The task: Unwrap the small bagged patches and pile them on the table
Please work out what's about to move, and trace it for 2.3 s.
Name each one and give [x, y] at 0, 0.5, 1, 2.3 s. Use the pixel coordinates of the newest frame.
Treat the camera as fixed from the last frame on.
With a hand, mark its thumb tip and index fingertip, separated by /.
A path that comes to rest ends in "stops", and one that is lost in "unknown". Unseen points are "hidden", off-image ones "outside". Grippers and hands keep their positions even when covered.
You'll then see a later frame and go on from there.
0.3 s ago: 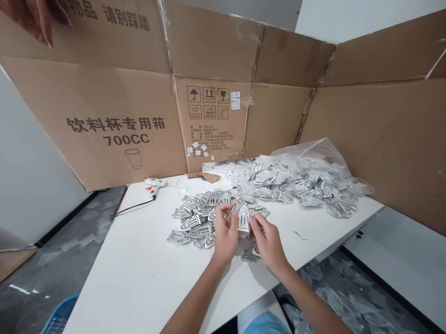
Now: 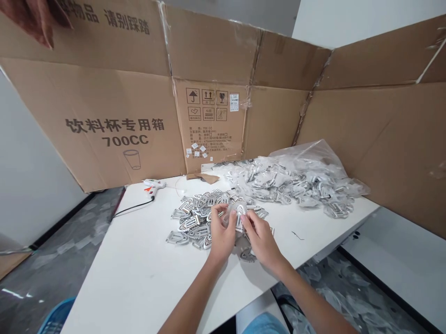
left hand: [235, 210]/[228, 207] [229, 205]/[242, 207] [236, 209]/[245, 213] unknown
right hand: [242, 216]/[251, 230] [242, 194]/[253, 207] [242, 201]/[252, 212] [256, 194]/[259, 206]

